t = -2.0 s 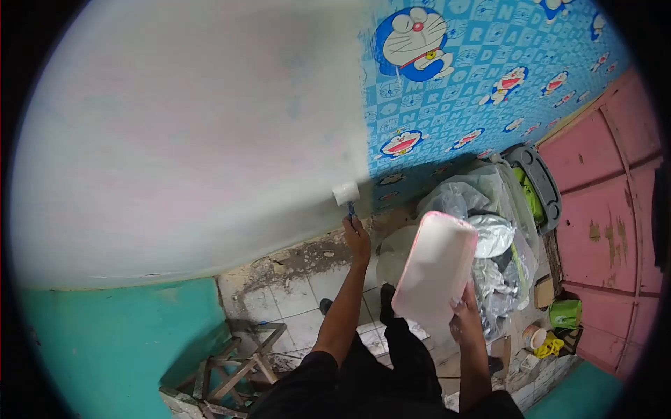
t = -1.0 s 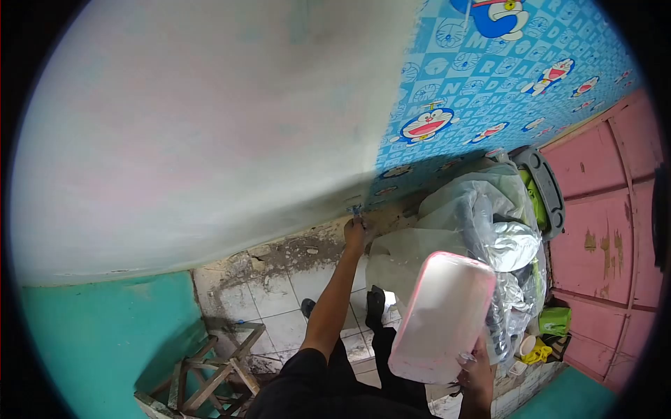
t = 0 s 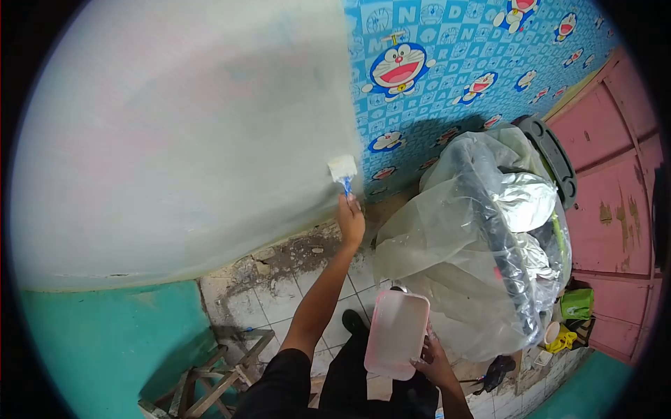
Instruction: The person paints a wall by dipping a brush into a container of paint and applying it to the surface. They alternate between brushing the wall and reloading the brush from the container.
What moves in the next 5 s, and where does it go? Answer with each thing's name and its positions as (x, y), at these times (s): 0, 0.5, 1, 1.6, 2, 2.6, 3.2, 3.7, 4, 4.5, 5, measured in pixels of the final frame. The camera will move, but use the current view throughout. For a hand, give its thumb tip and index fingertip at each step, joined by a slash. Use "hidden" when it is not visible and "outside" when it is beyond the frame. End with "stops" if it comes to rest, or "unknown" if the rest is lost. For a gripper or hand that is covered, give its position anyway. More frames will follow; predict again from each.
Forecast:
blue-handled paintbrush: (345, 178) (359, 211) (353, 187) (359, 209) (347, 186) (320, 105) (329, 149) (288, 125) (327, 195) (262, 141) (316, 189)
pink rectangular paint container: (397, 333) (398, 326) (398, 331) (399, 325) (403, 330) (404, 341) (406, 343) (406, 338) (406, 339) (402, 344) (402, 344)
left hand: (351, 196)/(353, 199) (362, 218)/(365, 222) (360, 203)/(369, 207) (362, 217)/(364, 221) (350, 196)/(360, 202) (340, 140)/(354, 150) (328, 160)/(345, 169) (306, 158)/(321, 167) (334, 210)/(335, 216) (265, 169)/(290, 178) (324, 209)/(328, 217)
right hand: (408, 363)/(428, 322) (408, 350)/(423, 319) (408, 356)/(424, 320) (411, 349)/(425, 313) (415, 354)/(430, 317) (420, 366)/(431, 323) (425, 370)/(433, 321) (426, 365)/(436, 314) (427, 366)/(433, 315) (423, 373)/(429, 319) (423, 371)/(430, 319)

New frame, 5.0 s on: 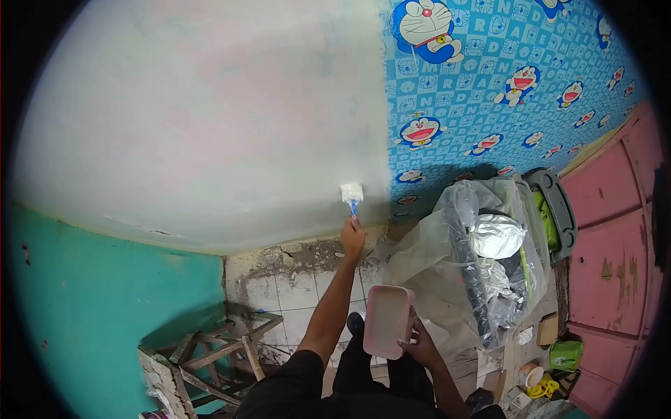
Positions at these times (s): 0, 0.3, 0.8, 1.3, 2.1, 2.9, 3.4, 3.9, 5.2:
blue-handled paintbrush: (352, 201) (349, 193) (326, 168) (359, 220) (338, 195) (341, 185) (360, 222) (338, 163) (296, 49)
left hand: (355, 216)/(357, 223) (349, 201)/(359, 210) (329, 189)/(339, 197) (359, 229)/(363, 235) (341, 211)/(348, 217) (344, 206)/(355, 210) (360, 228)/(366, 233) (332, 181)/(346, 191) (305, 89)/(327, 99)

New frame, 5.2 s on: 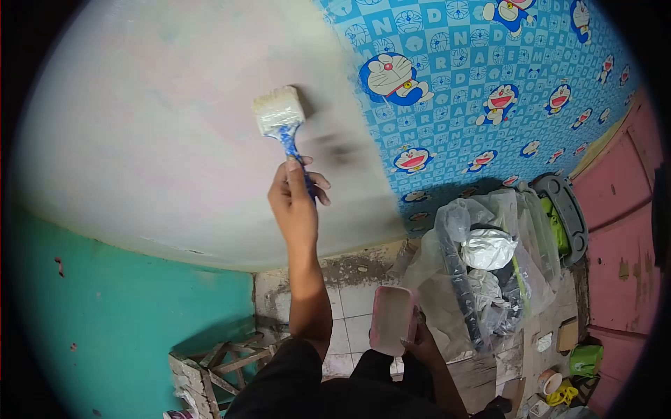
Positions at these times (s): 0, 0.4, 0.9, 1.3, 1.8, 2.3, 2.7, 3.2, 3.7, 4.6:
blue-handled paintbrush: (284, 130) (365, 223) (302, 172) (338, 199) (309, 187) (302, 183) (318, 204) (223, 111) (342, 263) (334, 336)
pink rectangular paint container: (393, 319) (399, 322) (391, 320) (393, 321) (398, 318) (395, 314) (391, 315) (386, 316) (398, 313) (368, 330)
left hand: (293, 161)/(311, 162) (365, 233)/(370, 238) (299, 191)/(317, 194) (341, 218)/(352, 222) (306, 201)/(321, 202) (307, 205)/(319, 212) (315, 216)/(328, 220) (231, 146)/(254, 154) (336, 287)/(339, 292) (336, 329)/(325, 325)
right hand: (401, 343)/(415, 311) (407, 345)/(423, 312) (398, 342)/(414, 308) (399, 342)/(415, 310) (405, 341)/(422, 306) (404, 340)/(422, 302) (402, 340)/(418, 302) (399, 343)/(414, 301) (408, 340)/(428, 302) (379, 355)/(400, 320)

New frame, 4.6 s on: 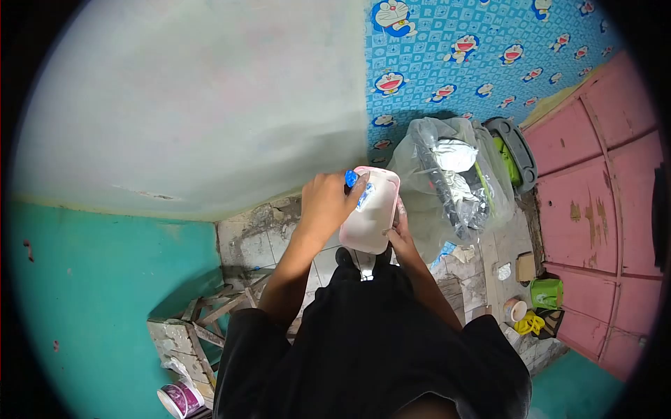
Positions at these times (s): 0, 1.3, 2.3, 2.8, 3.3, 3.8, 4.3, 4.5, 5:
blue-handled paintbrush: (361, 192) (329, 213) (342, 153) (349, 175) (339, 141) (348, 156) (352, 166) (352, 144) (347, 139)
pink rectangular paint container: (371, 211) (366, 208) (374, 211) (375, 214) (378, 215) (380, 223) stops
left hand: (365, 180)/(349, 186) (300, 219)/(310, 221) (341, 164)/(343, 167) (349, 180)/(351, 184) (337, 151)/(344, 155) (351, 165)/(352, 168) (352, 169)/(356, 173) (351, 150)/(357, 154) (353, 150)/(355, 152)
right hand: (385, 232)/(397, 200) (376, 231)/(393, 203) (379, 226)/(393, 209) (378, 226)/(392, 211) (383, 228)/(395, 212) (385, 234)/(398, 220) stops

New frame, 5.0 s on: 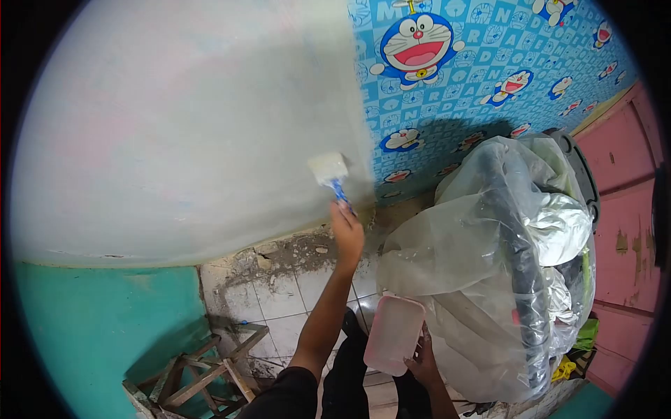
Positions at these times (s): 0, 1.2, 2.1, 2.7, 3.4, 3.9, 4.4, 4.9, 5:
blue-handled paintbrush: (333, 180) (297, 184) (177, 161) (278, 201) (300, 215) (79, 122) (305, 202) (95, 56) (221, 98)
pink rectangular paint container: (394, 334) (386, 350) (384, 360) (385, 364) (381, 368) (385, 374) (399, 374) stops
left hand: (344, 202)/(349, 204) (303, 207)/(314, 211) (189, 215)/(219, 210) (277, 218)/(292, 224) (298, 229)/(308, 236) (88, 184)/(124, 168) (306, 219)/(315, 226) (96, 129)/(145, 117) (232, 157)/(258, 160)
right hand: (404, 361)/(426, 322) (396, 377)/(418, 336) (396, 390)/(419, 345) (397, 392)/(422, 347) (394, 400)/(419, 352) (399, 405)/(424, 355) (412, 404)/(437, 353) stops

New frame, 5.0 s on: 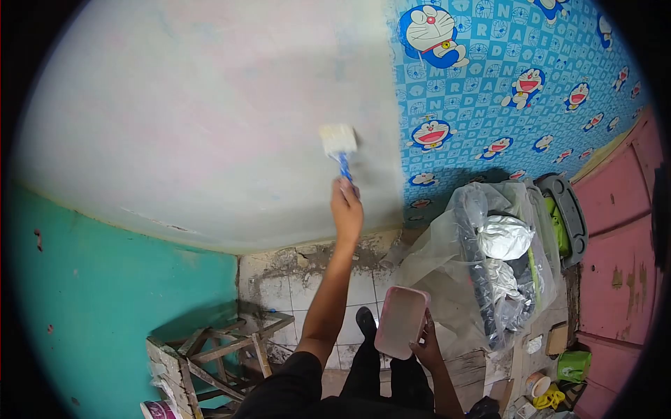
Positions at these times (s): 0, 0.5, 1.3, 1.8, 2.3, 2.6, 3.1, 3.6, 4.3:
blue-handled paintbrush: (342, 153) (348, 193) (341, 216) (269, 159) (352, 225) (336, 211) (320, 200) (313, 199) (310, 194)
pink rectangular paint container: (402, 323) (408, 320) (402, 318) (392, 317) (399, 312) (398, 309) (396, 308) (383, 305) (383, 310)
left hand: (346, 180)/(354, 183) (344, 203)/(354, 210) (339, 227)/(344, 231) (278, 184)/(291, 184) (352, 236)/(355, 240) (334, 221)/(342, 226) (321, 217)/(328, 221) (310, 208)/(320, 215) (311, 214)/(315, 217)
right hand: (409, 345)/(427, 312) (416, 344)/(433, 309) (411, 341)/(428, 306) (400, 340)/(418, 306) (403, 333)/(424, 305) (401, 332)/(421, 306) (398, 330)/(418, 305) (388, 330)/(408, 303) (389, 338)/(412, 304)

